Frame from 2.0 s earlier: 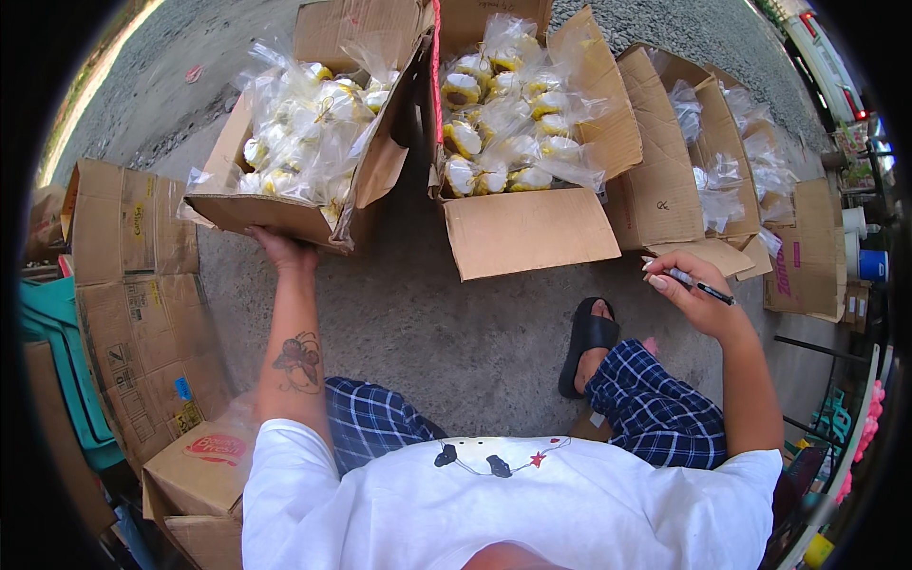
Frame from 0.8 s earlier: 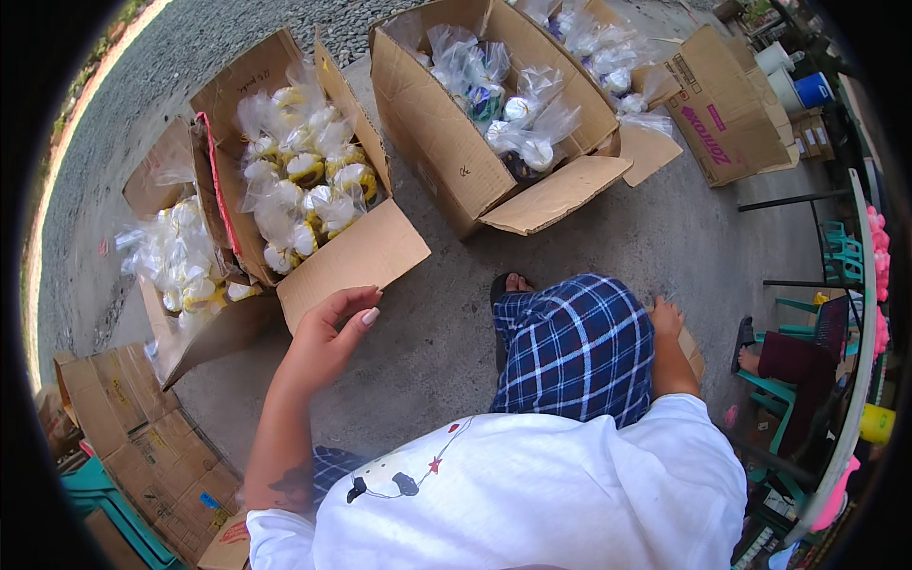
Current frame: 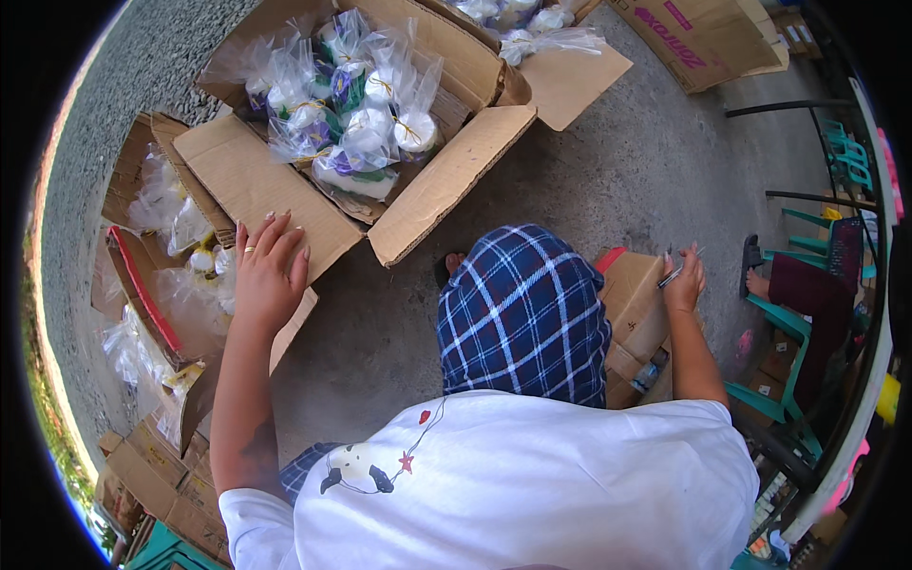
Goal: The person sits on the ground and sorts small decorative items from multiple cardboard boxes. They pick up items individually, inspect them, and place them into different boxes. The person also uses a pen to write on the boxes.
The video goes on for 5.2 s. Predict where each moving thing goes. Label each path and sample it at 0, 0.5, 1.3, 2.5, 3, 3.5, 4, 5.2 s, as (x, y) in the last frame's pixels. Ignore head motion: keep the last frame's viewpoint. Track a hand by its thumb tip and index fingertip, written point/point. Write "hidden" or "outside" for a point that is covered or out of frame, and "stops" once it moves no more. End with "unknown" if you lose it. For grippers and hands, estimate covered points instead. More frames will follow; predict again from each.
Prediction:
black pen: (668, 278) (627, 308) (604, 310) (376, 2) (487, 0) (376, 64) outside (650, 122)
small closed cardboard box with red tape: (634, 321) (627, 389) (632, 381) hidden hidden hidden hidden hidden
bunch of wrapped purple-flower candles: (399, 111) (399, 111) (399, 111) (399, 111) (399, 111) (399, 105) (405, 10) (609, 133)
bunch of wrapped purple-flower candles: (349, 150) (349, 150) (349, 150) (349, 150) (349, 150) (345, 140) (351, 147) (348, 122)
bunch of wrapped purple-flower candles: (292, 107) (292, 107) (292, 107) (292, 107) (282, 84) (288, 71) stops
left hand: (300, 250)/(298, 231) (301, 244)/(297, 223) (303, 250)/(297, 228) (315, 189)/(268, 159) (287, 73)/(267, 67) (327, 123)/(262, 115) (317, 96)/(267, 105) (323, 100)/(321, 113)
right hand: (660, 266)/(674, 255) (619, 296)/(641, 283) (616, 310)/(621, 302) (356, 9)/outside (465, 16)/(460, 20) (371, 89)/(394, 39) outside (630, 119)/(633, 118)

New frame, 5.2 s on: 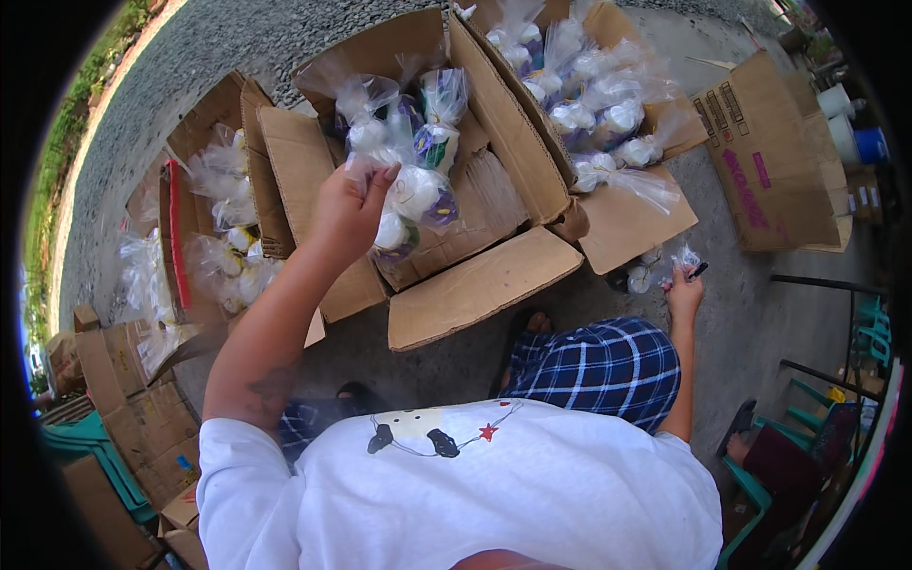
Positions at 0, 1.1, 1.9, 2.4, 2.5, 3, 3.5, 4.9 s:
black pen: (694, 274) (716, 131) (453, 70) (447, 70) (440, 71) (414, 86) outside hidden
bunch of wrapped purple-flower candles: (653, 271) (631, 287) stops
bunch of wrapped purple-flower candles: (406, 199) (397, 363) (401, 340) (384, 360) stops
bunch of wrapped purple-flower candles: (370, 121) (370, 121) (370, 121) (370, 121) (370, 121) (382, 129) (311, 131) (327, 392)
bunch of wrapped purple-flower candles: (439, 121) (439, 121) (448, 142) (458, 152) (452, 152) (440, 163) (434, 55) hidden
left hand: (391, 169)/(386, 177) (404, 405)/(398, 395) (393, 376)/(405, 366) (352, 330)/(370, 289) (375, 169)/(360, 112) (369, 81)/(367, 82) (286, 59)/(291, 59) (328, 385)/(326, 388)
right hand: (677, 266)/(680, 265) (664, 118)/(647, 108) (448, 87)/(464, 76) (437, 84)/(450, 71) (429, 83)/(444, 71) (415, 90)/(429, 83) outside unknown

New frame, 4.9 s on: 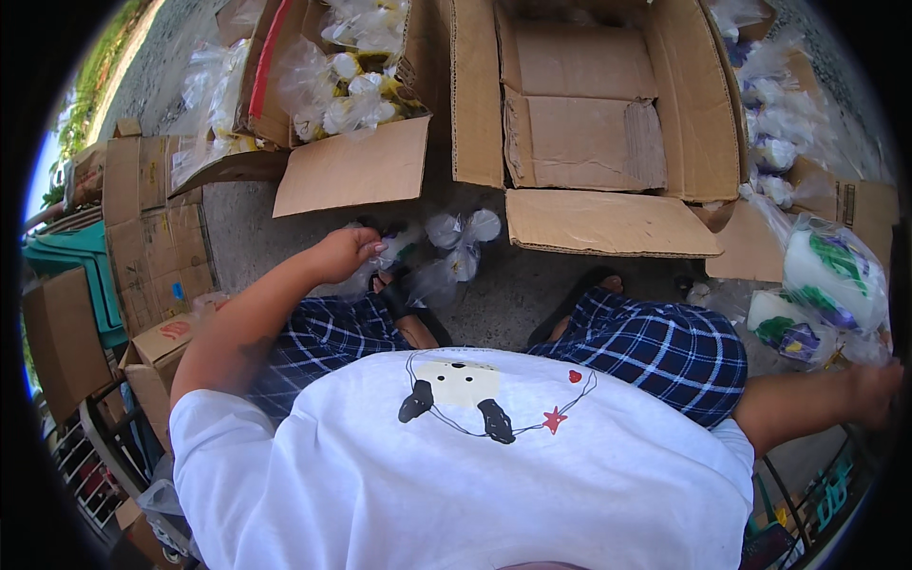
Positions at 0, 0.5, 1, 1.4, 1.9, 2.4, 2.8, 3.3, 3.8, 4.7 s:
black pen: hidden hidden hidden hidden (881, 386) (880, 384) (880, 371) (880, 369) (878, 371) (878, 360)
cardboard divider sheet: (581, 107) (581, 107) (581, 107) (586, 100) (588, 104) (616, 79) outside outside outside outside
bunch of wrapped purple-flower candles: hidden hidden (814, 285) (815, 285) (812, 278) (810, 282) (809, 269) (811, 265) (808, 270) (803, 266)
left hand: (380, 247)/(375, 249) (375, 253)/(372, 251) (378, 260)/(368, 228) (503, 182)/(527, 171) (504, 176)/(512, 174) (495, 53)/(522, 47) outside outside outside outside/(492, 28)

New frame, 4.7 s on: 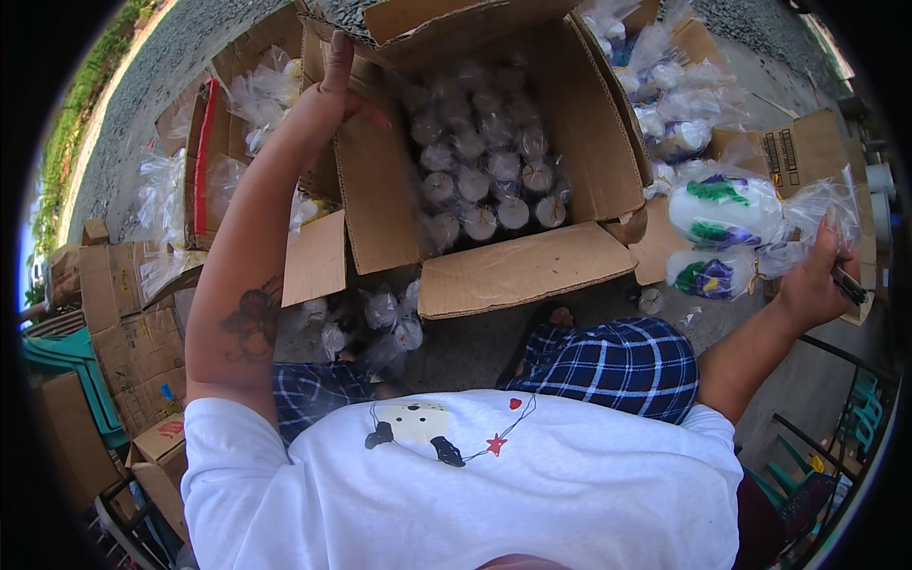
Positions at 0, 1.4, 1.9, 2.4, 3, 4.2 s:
black pen: (846, 284) (851, 287) (849, 286) (846, 288) (846, 288) (422, 27)
cardboard divider sheet: (449, 36) (466, 59) (465, 65) (463, 65) (469, 64) (494, 164)
bunch of wrapped purple-flower candles: (724, 235) (724, 235) (727, 231) (726, 235) (724, 234) (437, 67)
left hand: (338, 41)/(375, 118) (349, 79)/(388, 159) (354, 81)/(404, 143) (348, 83)/(402, 126) (354, 88)/(373, 108) (284, 309)/(288, 309)
right hand: (832, 218)/(824, 229) (833, 222)/(827, 232) (834, 221)/(825, 237) (833, 219)/(823, 236) (833, 222)/(824, 235) (410, 37)/(436, 29)

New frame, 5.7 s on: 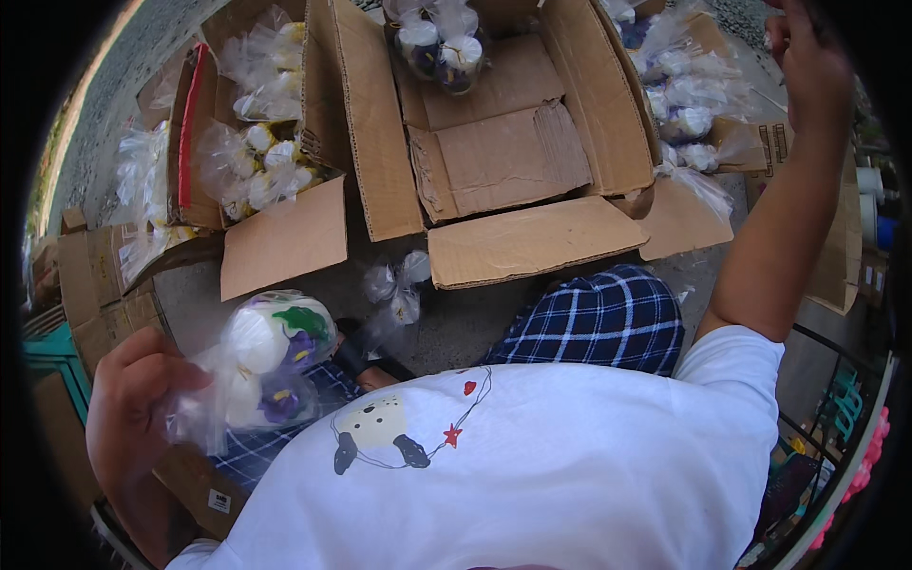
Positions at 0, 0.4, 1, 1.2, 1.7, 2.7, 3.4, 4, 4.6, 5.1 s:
black pen: hidden (808, 282) (670, 266) (678, 263) (688, 266) hidden (543, 39) (543, 36) (565, 51) (550, 212)
bunch of wrapped purple-flower candles: (642, 269) (642, 269) (642, 269) (642, 267) (649, 276) (673, 87) (509, 73) (529, 91) stops
bunch of wrapped purple-flower candles: (396, 292) (396, 292) (396, 292) (396, 292) (396, 292) (385, 286) (464, 124) (486, 127) (465, 124) (465, 124)
bunch of wrapped purple-flower candles: (264, 363) (474, 34) (505, 45) (497, 47) (493, 35) stops
left hand: (182, 401)/(189, 386) outside (486, 6)/outside (488, 11)/outside (436, 34)/outside (363, 313)/(372, 307) (407, 93)/(398, 68) (496, 104)/(487, 87) (461, 158)/(461, 78) (459, 320)/(487, 295)

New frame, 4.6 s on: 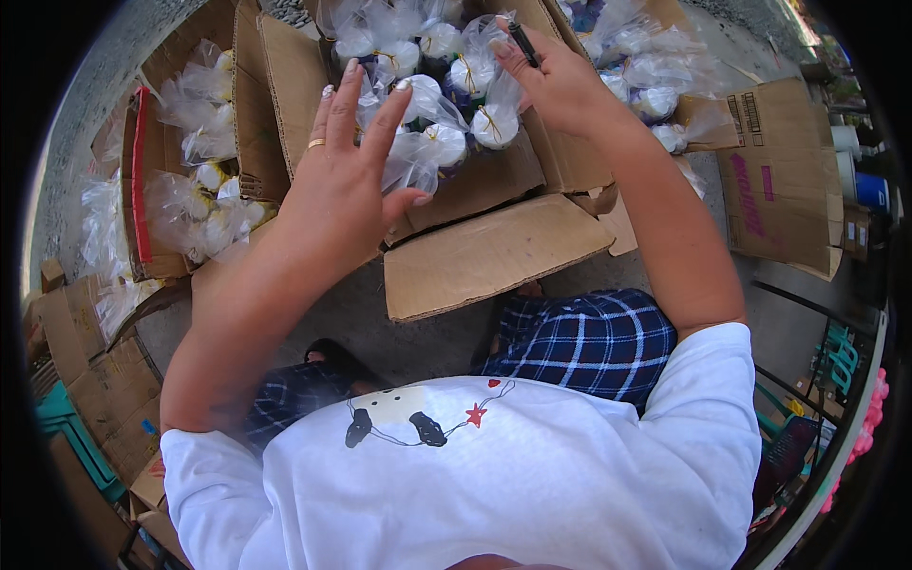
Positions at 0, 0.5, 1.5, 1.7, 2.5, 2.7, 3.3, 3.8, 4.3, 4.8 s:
black pen: (523, 44) (519, 227) (526, 216) (531, 215) hidden (779, 28) (757, 13) (552, 62) (577, 126) (551, 129)
single wrapped white and purple candle: (624, 148) (624, 148) (624, 148) (624, 148) (624, 148) (624, 148) (624, 148) (616, 141) (610, 134) (610, 134)
left hand: (414, 184)/(403, 93) (435, 352)/(460, 325) (436, 356)/(460, 326) (436, 355)/(460, 326) (400, 272)/(385, 220) (371, 287)/(362, 243) (750, 44)/(730, 17) (568, 67)/(576, 58) (600, 123)/(613, 112) (579, 136)/(577, 115)
right hand: (496, 53)/(502, 32) (477, 247)/(487, 248) (495, 240)/(508, 234) (498, 242)/(511, 237) unknown

